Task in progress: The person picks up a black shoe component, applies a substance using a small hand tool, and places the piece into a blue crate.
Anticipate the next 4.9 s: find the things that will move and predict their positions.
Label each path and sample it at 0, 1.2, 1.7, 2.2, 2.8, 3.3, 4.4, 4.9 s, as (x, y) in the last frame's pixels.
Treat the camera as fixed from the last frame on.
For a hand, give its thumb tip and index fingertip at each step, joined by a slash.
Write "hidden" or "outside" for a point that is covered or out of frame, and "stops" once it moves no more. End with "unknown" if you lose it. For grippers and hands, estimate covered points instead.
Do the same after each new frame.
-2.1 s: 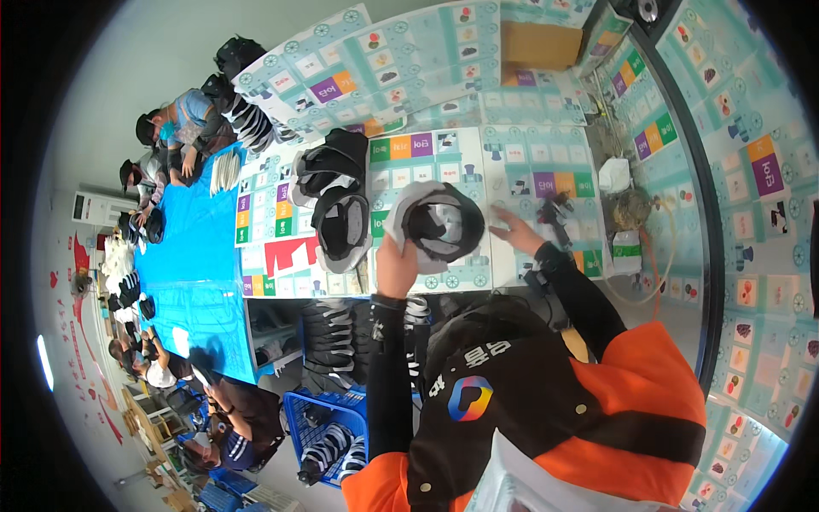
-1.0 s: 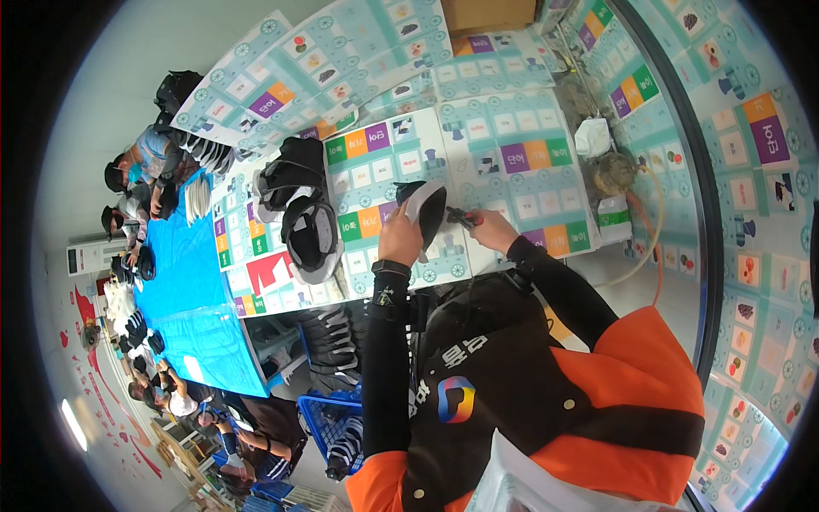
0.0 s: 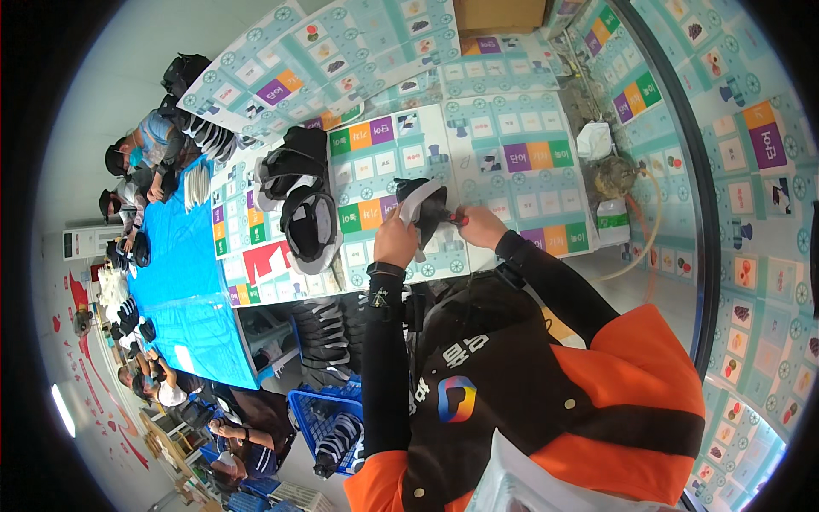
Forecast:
black and grey shoe upper: (424, 206) (423, 206) (425, 206) (413, 208) (149, 259) (143, 245) stops
black and grey shoe upper: (310, 229) (310, 229) (310, 229) (310, 229) (310, 229) (313, 234) (409, 279) (398, 285)
black steam gun with hose: (449, 216) (459, 214) (464, 209) (451, 232) (524, 184) (518, 188) stops
left hand: (410, 224)/(407, 201) (412, 219)/(405, 203) (412, 222)/(406, 200) (401, 222)/(392, 208) (208, 272)/(196, 279) (301, 248)/(295, 243) (386, 269)/(383, 266) (369, 254)/(379, 257)
right hand: (462, 223)/(460, 218) (471, 222)/(469, 218) (475, 221)/(475, 215) (463, 239)/(464, 236) (537, 195)/(537, 180) (484, 226)/(482, 217) (413, 241)/(416, 239) (396, 246)/(387, 239)

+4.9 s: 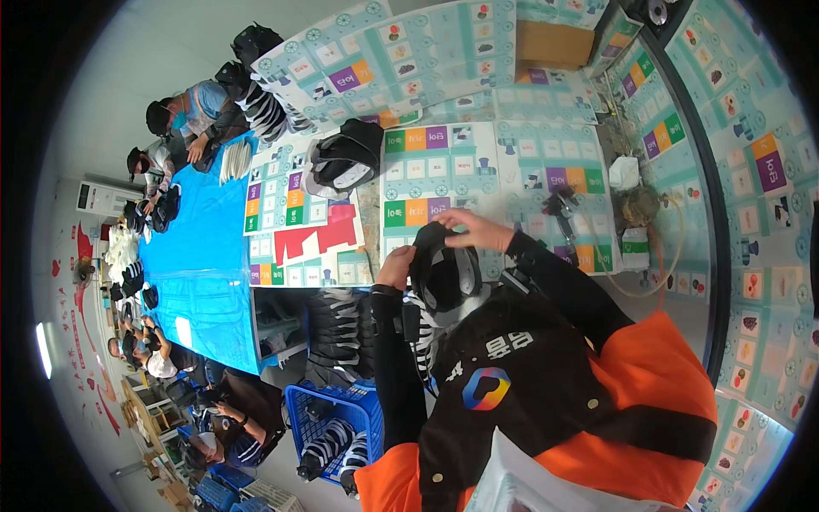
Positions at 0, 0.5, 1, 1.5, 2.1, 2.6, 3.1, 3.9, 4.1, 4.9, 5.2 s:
black and grey shoe upper: (447, 273) (448, 227) (476, 215) (477, 212) (476, 213) (475, 215) (471, 218) (472, 217) (473, 218) (466, 212) (416, 255)
black steam gun with hose: (558, 205) (558, 205) (560, 202) (519, 220) (518, 218) (512, 218) (509, 223) (524, 212) (527, 211) (551, 205) (557, 201)
left hand: (417, 243)/(425, 249) (417, 245)/(407, 231) (474, 213)/(468, 213) (477, 204)/(471, 201) (475, 207)/(469, 202) (471, 211)/(464, 207) (469, 212)/(462, 210) (472, 212)/(464, 209) (473, 212)/(466, 208) (448, 223)/(445, 228) (381, 295)/(391, 297)
right hand: (449, 236)/(441, 229) (492, 211)/(488, 198) (558, 219)/(567, 202) (519, 243)/(514, 239) (518, 237)/(515, 234) (512, 235)/(509, 232) (511, 243)/(510, 243) (518, 235)/(518, 232) (519, 234)/(521, 231) (557, 214)/(564, 203) (571, 200)/(572, 187)

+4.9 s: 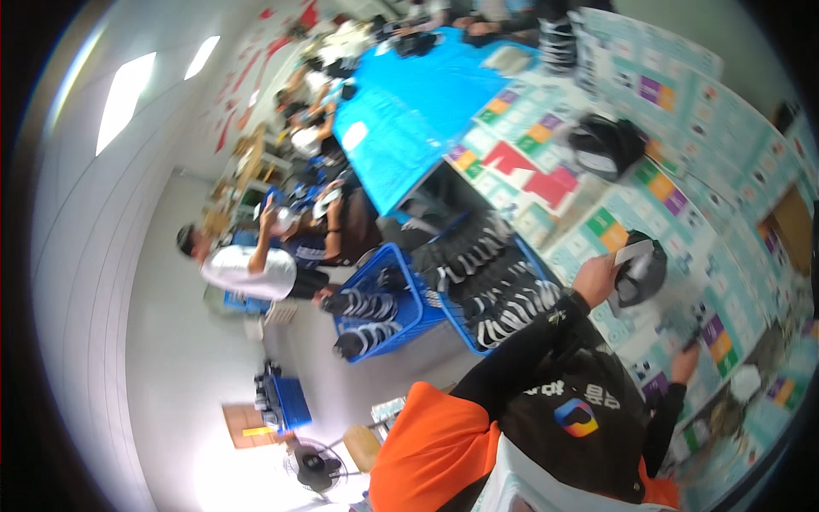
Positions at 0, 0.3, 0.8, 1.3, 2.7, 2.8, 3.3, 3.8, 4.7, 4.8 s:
black and grey shoe upper: (639, 270) (569, 260) (408, 126) (429, 76) stops
black and grey shoe upper: (604, 146) (604, 146) (604, 146) (604, 146) (571, 242) (572, 243) (574, 274) (583, 276) (584, 280) (589, 281)
black steam gun with hose: (694, 335) (696, 338) (682, 317) hidden (408, 295) (408, 295) (408, 295) hidden hidden hidden
left hand: (628, 267)/(622, 268) (531, 262)/(535, 270) (472, 192)/(452, 167) (490, 252)/(497, 246) (367, 340)/(338, 330) (364, 337)/(335, 329) (561, 262)/(570, 229) (563, 266)/(564, 230) (561, 256)/(560, 253) (569, 255)/(569, 259)
right hand: (686, 345)/(698, 343) (702, 347)/(713, 338) (702, 319)/(705, 311) (653, 271)/(653, 262) (603, 220)/(607, 210) (604, 226)/(608, 216) (592, 268)/(595, 250) (628, 258)/(627, 241) (631, 252)/(632, 256) (633, 250)/(633, 254)

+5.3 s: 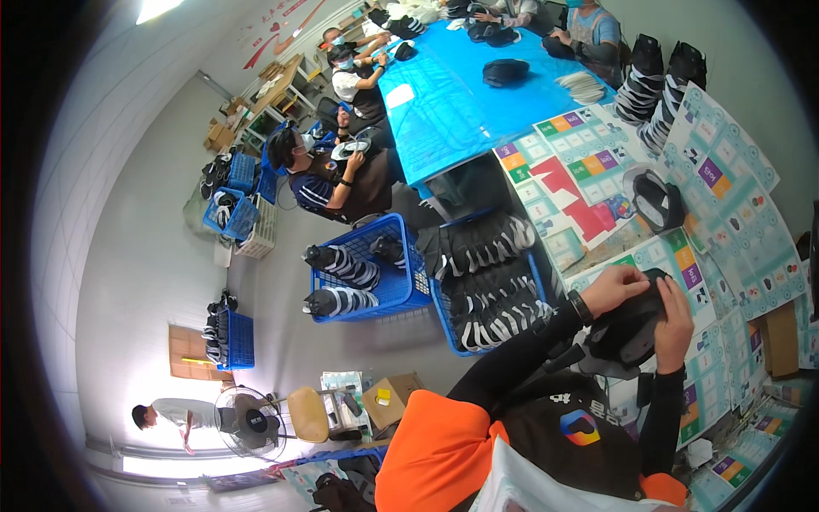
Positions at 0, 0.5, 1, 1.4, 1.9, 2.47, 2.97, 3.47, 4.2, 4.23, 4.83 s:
black and grey shoe upper: (627, 326) (648, 307) (641, 321) (648, 323) (656, 325) (650, 326) (649, 325) (649, 324) (646, 324) (646, 324) (641, 319)
black steam gun with hose: hidden hidden (672, 405) (674, 410) (677, 363) (669, 358) (673, 352) (663, 357) (672, 357) (671, 357) (657, 354)
left hand: (641, 283)/(638, 285) (631, 287)/(627, 273) (637, 302)/(643, 293) (654, 308)/(655, 297) (662, 318)/(666, 307) (654, 324)/(661, 311) (653, 323)/(659, 311) (650, 323)/(656, 310) (653, 322)/(659, 309) (653, 323)/(659, 310) (644, 317)/(649, 306)
right hand: (668, 308)/(664, 280) (678, 325)/(683, 317) (665, 410)/(677, 406) (664, 416)/(669, 418) (648, 376)/(647, 366) (643, 369)/(644, 365) (647, 361)/(645, 361) (642, 366)/(639, 365) (650, 364)/(651, 364) (649, 365)/(650, 365) (641, 369)/(643, 367)

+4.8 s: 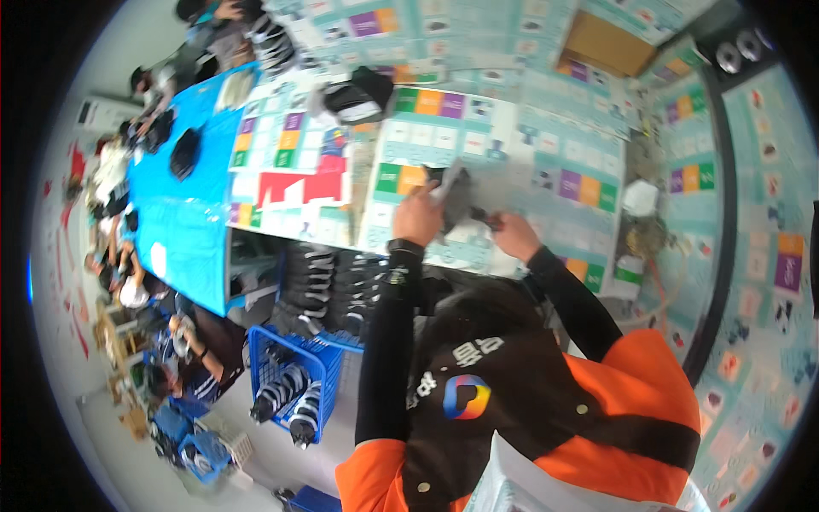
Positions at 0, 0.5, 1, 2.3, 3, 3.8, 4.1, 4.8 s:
black and grey shoe upper: (450, 196) (225, 179) (187, 183) stops
black and grey shoe upper: (354, 97) (354, 97) (368, 93) (422, 251) (434, 240) (470, 202) (480, 200) (483, 198)
black steam gun with hose: (485, 218) (562, 189) (571, 198) (571, 198) (571, 198) (570, 198) (576, 197) (518, 218)
left hand: (441, 203)/(436, 188) (237, 233)/(243, 229) (366, 341)/(369, 340) (400, 233)/(396, 233) (400, 211)/(405, 200) (450, 204)/(447, 188) (470, 200)/(467, 186) (473, 197)/(468, 185)
right hand: (499, 228)/(500, 223) (563, 198)/(571, 186) (381, 108)/(401, 93) (436, 220)/(439, 218) (459, 210)/(447, 190) (560, 215)/(575, 196) (566, 208)/(575, 199) (520, 232)/(515, 224)

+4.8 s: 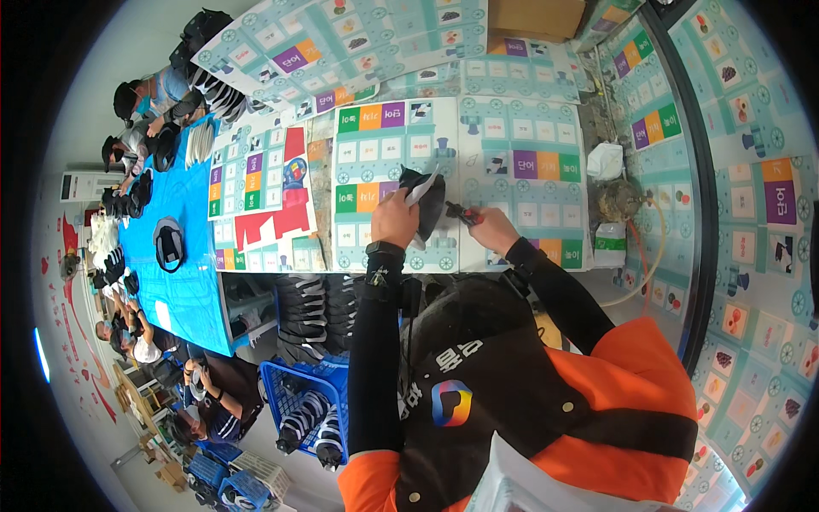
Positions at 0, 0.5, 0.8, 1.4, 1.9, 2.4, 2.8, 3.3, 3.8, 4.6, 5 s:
black and grey shoe upper: (425, 201) (423, 203) (424, 203) (424, 203) (425, 202) (426, 202) (414, 212) (366, 278) (145, 281) stops
black steam gun with hose: (459, 212) (453, 214) (447, 223) (453, 229) (454, 209) (462, 210) (470, 214) (531, 173) (517, 207) hidden hidden
right hand: (473, 225)/(467, 218) (463, 223)/(459, 218) (459, 227)/(456, 223) (466, 235)/(463, 233) (466, 220)/(466, 218) (475, 220)/(475, 217) (479, 223)/(478, 213) (515, 188)/(515, 177) (438, 253)/(434, 243) (297, 425)/(284, 417) (243, 419)/(268, 417)

